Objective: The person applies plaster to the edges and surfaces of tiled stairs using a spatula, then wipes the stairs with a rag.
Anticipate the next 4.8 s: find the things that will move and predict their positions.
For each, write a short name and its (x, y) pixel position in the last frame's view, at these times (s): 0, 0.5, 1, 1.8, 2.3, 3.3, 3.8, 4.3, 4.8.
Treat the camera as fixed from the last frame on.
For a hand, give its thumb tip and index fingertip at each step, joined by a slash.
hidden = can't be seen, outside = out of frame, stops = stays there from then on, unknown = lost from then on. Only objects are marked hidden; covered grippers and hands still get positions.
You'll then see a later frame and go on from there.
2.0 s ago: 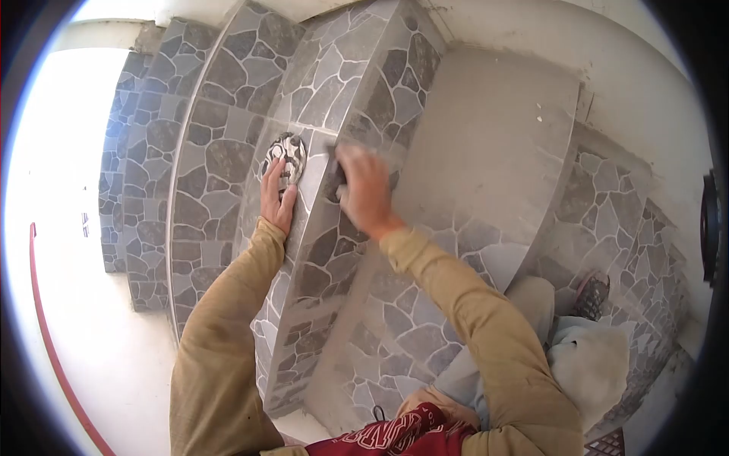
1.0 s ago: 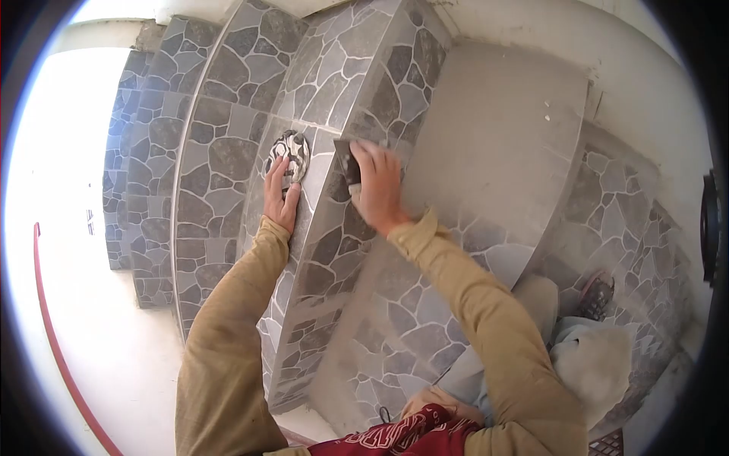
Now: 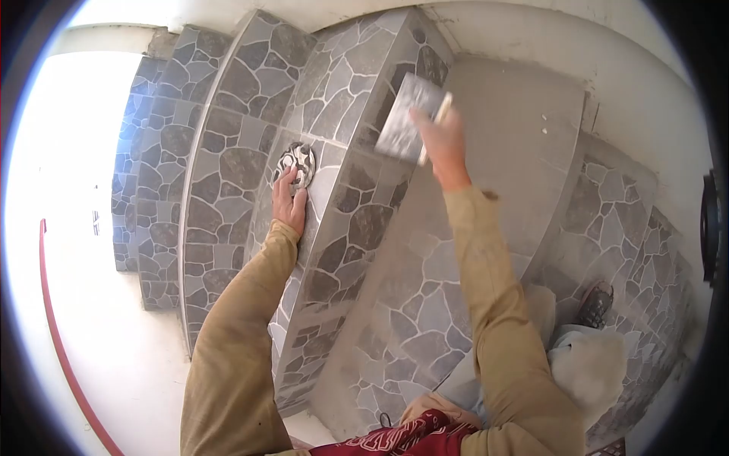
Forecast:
metal plastering spatula: (411, 119) (379, 158) (397, 100) (366, 175) (374, 170) (389, 168) (373, 196) (373, 196) (374, 184)
right hand: (406, 117)/(411, 111) (385, 138)/(388, 137) (399, 99)/(403, 96) (367, 202)/(370, 173) (374, 189)/(377, 161) (391, 187)/(400, 160) (384, 206)/(391, 181) (384, 204)/(388, 183) (384, 197)/(386, 176)

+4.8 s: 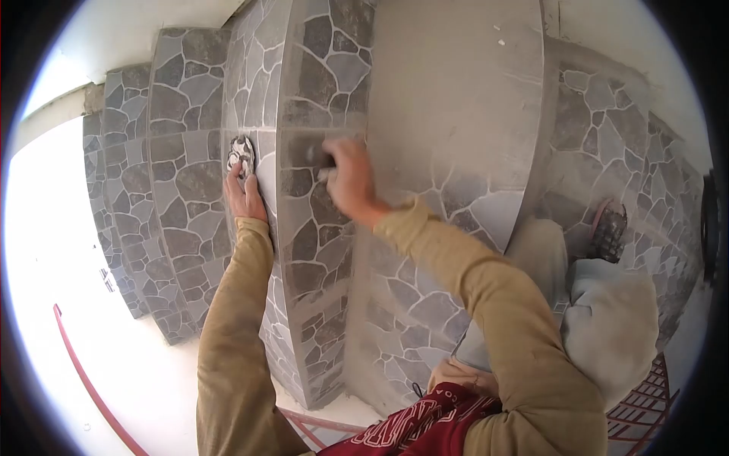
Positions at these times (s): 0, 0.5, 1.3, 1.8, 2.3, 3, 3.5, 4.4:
metal plastering spatula: (320, 157) (313, 153) (316, 162) (328, 161) (342, 156) (339, 104) (351, 103) (346, 125)
right hand: (336, 167)/(329, 145) (333, 163)/(328, 137) (328, 171)/(323, 135) (345, 170)/(344, 141) (354, 165)/(351, 139) (352, 104)/(351, 81) (362, 108)/(362, 91) (360, 118)/(353, 96)

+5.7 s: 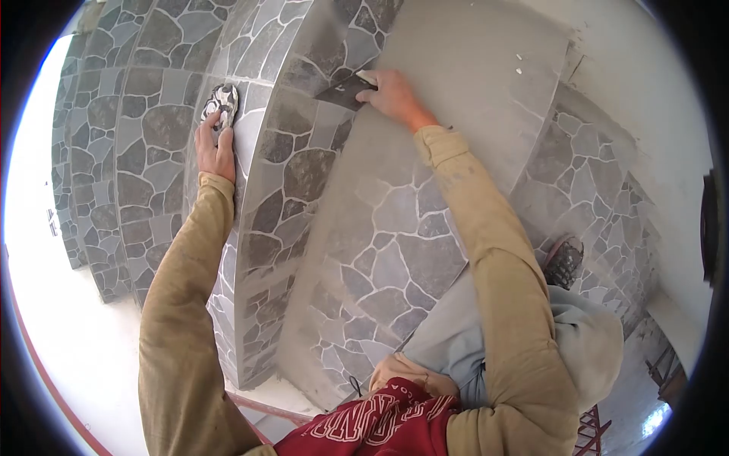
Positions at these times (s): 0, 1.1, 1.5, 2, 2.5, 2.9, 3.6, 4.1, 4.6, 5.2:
metal plastering spatula: (345, 91) (287, 155) (332, 114) (326, 141) (328, 137) (330, 112) (383, 72) (317, 79) (366, 43) (380, 35)
black-and-white patterned rag: (221, 106) (215, 110) (212, 109) (211, 110) (212, 109) (213, 110) (215, 109) (255, 48) stops
left hand: (226, 129)/(218, 112) (225, 130)/(217, 113) (224, 130)/(217, 114) (223, 129)/(216, 113) (223, 130)/(216, 114) (224, 132)/(216, 115) (225, 127)/(216, 109) (271, 56)/(252, 37) (260, 54)/(252, 35) (262, 55)/(252, 36)
right hand: (360, 95)/(359, 73) (311, 161)/(311, 130) (334, 139)/(340, 112) (332, 153)/(345, 119) (336, 148)/(342, 115) (321, 136)/(338, 108) (325, 99)/(334, 95) (332, 75)/(337, 77) (339, 62)/(344, 60) (377, 42)/(383, 46)

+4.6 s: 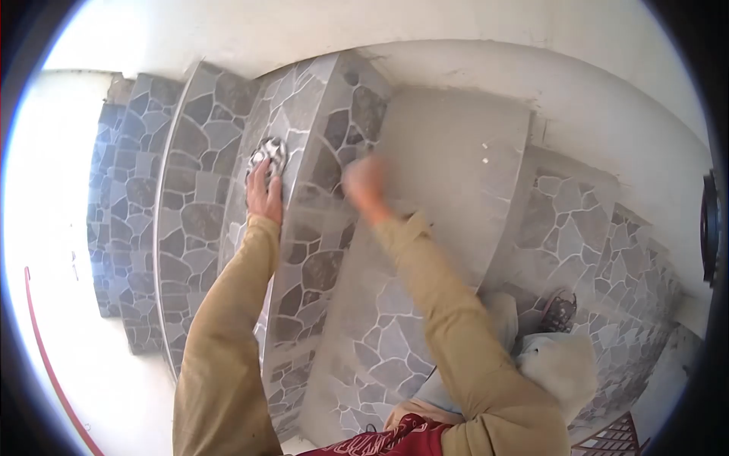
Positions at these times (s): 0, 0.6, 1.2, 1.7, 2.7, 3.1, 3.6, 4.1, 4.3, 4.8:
metal plastering spatula: (357, 160) (370, 144) (460, 124) (470, 139) (484, 165) (475, 160) (478, 160) (533, 177) (580, 192) (461, 194)
black-and-white patterned rag: (268, 160) (270, 160) (257, 177) (161, 360) (161, 360) (161, 360) (161, 360) (211, 233) (243, 213) (256, 201)
right hand: (336, 179)/(341, 175) (368, 152)/(374, 153) (449, 130)/(461, 107) (535, 162)/(536, 145) (490, 165)/(490, 140) (452, 150)/(449, 124) (447, 157)/(448, 129) (529, 171)/(547, 165) (572, 174)/(582, 171) (449, 189)/(461, 186)

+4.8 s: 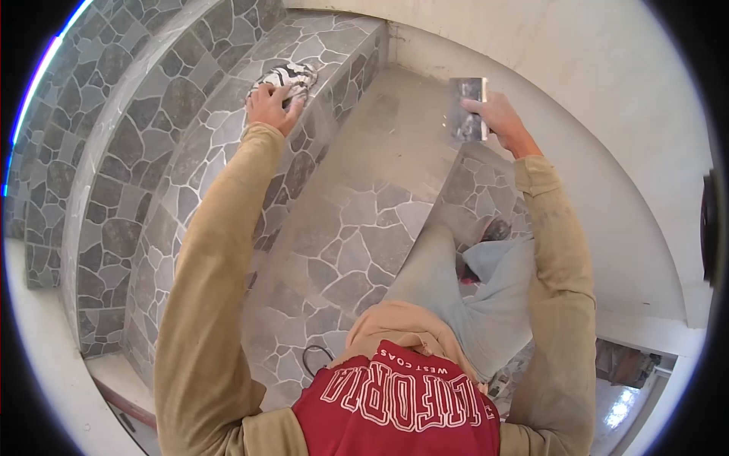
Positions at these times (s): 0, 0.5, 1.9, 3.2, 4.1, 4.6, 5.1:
metal plastering spatula: (468, 109) (360, 87) (392, 47) (348, 39) (345, 47) (344, 51) (382, 44)
black-and-white patterned rag: (285, 83) (282, 87) (263, 91) (287, 82) (243, 103) (267, 87) (292, 80)
left hand: (301, 100)/(288, 86) (318, 102)/(304, 71) (333, 95)/(311, 67) (324, 97)/(313, 65) (216, 190)/(196, 168) (305, 115)/(286, 90) (323, 97)/(315, 64)
right hand: (465, 104)/(467, 107) (361, 85)/(362, 91) (384, 53)/(389, 49) (352, 46)/(348, 35) (359, 47)/(357, 40) (353, 59)/(344, 45) (373, 55)/(378, 42)

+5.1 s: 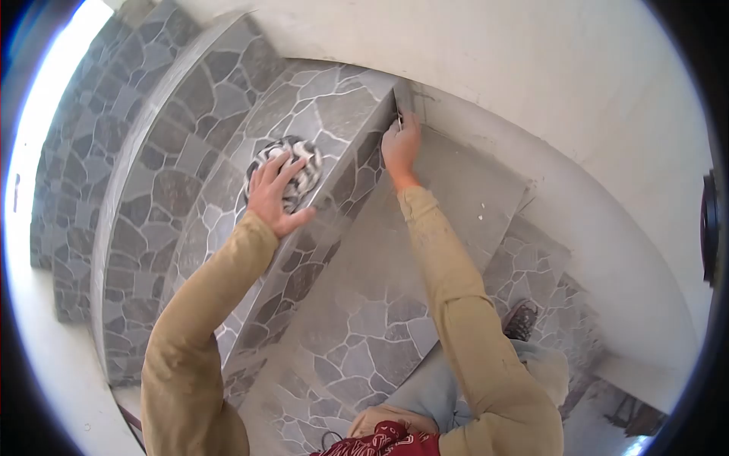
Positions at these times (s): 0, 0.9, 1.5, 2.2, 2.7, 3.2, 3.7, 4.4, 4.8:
metal plastering spatula: (399, 112) (407, 103) (408, 108) (405, 126) (387, 128) (391, 120) (389, 114) (420, 103) (422, 102)
black-and-white patterned rag: (286, 171) (310, 167) (313, 166) (310, 166) (311, 165) (310, 167) (308, 165) (300, 166) (298, 165)
left hand: (312, 215)/(302, 163) (328, 213)/(306, 159) (328, 214)/(308, 159) (326, 213)/(307, 159) (330, 212)/(310, 158) (327, 214)/(308, 159) (325, 210)/(307, 156) (318, 215)/(305, 161) (315, 211)/(303, 157)
right hand: (387, 129)/(393, 109) (398, 116)/(409, 105) (403, 123)/(410, 111) (403, 141)/(413, 127) (401, 140)/(409, 126) (400, 134)/(406, 124) (399, 128)/(402, 121) (429, 113)/(431, 109) (426, 114)/(429, 113)

